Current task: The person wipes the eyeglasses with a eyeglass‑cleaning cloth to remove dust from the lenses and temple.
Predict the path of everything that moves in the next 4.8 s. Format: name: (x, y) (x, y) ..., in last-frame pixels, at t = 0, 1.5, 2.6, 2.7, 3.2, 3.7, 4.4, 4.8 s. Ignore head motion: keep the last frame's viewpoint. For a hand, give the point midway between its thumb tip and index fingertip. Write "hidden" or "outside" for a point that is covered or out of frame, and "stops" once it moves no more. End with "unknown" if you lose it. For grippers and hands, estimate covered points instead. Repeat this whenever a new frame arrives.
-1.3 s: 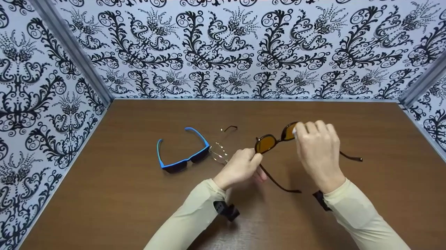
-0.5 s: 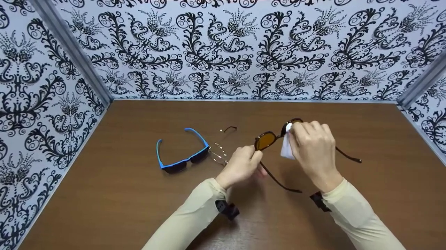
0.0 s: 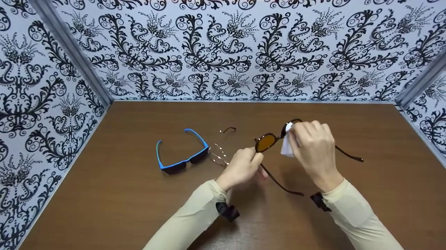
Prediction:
dark-framed sunglasses with amber lenses: (279, 138) (241, 124) (260, 138) (263, 141) (258, 135) (246, 127) (246, 128) (255, 135)
white eyeglass-cleaning cloth: (287, 142) (308, 165) (294, 149) (293, 148) (296, 155) (305, 166) (289, 168) (291, 160)
left hand: (264, 161) (228, 145) (239, 157) (240, 158) (236, 153) (227, 146) (225, 146) (231, 152)
right hand: (295, 132) (312, 158) (296, 137) (295, 136) (299, 143) (306, 153) (291, 159) (294, 149)

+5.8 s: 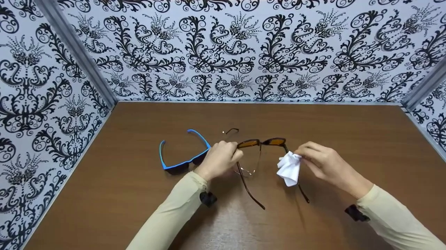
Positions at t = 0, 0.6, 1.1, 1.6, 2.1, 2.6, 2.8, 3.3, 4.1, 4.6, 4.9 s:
dark-framed sunglasses with amber lenses: (262, 143) (253, 137) (249, 138) (253, 137) (258, 138) (261, 135) (265, 136) (267, 134) (249, 122) (248, 121) (252, 124)
white eyeglass-cleaning cloth: (289, 169) (294, 180) (299, 182) (277, 187) (257, 181) (253, 163) (252, 159) (255, 162) (274, 184) (271, 189) (271, 185)
left hand: (236, 156) (229, 153) (228, 155) (232, 155) (237, 157) (242, 156) (245, 156) (247, 154) (231, 145) (231, 145) (235, 148)
right hand: (298, 158) (303, 172) (305, 173) (281, 179) (261, 173) (260, 158) (260, 154) (260, 155) (279, 174) (278, 180) (270, 177)

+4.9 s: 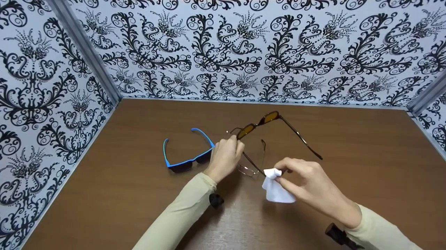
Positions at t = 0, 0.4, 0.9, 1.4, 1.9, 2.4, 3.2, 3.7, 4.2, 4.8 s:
dark-framed sunglasses with amber lenses: (257, 124) (268, 130) (275, 135) (278, 137) (270, 129) (267, 125) (282, 115) (312, 130) (313, 157) (306, 171)
white eyeglass-cleaning cloth: (276, 186) (266, 183) (261, 173) (260, 171) (277, 187) (296, 183) (320, 170) (325, 177) (324, 181) (319, 181)
left hand: (239, 148) (249, 152) (255, 156) (258, 156) (253, 152) (251, 146) (264, 130) (283, 138) (286, 156) (285, 166)
right hand: (275, 178) (268, 174) (263, 164) (264, 161) (282, 178) (306, 173) (332, 165) (338, 171) (336, 176) (330, 177)

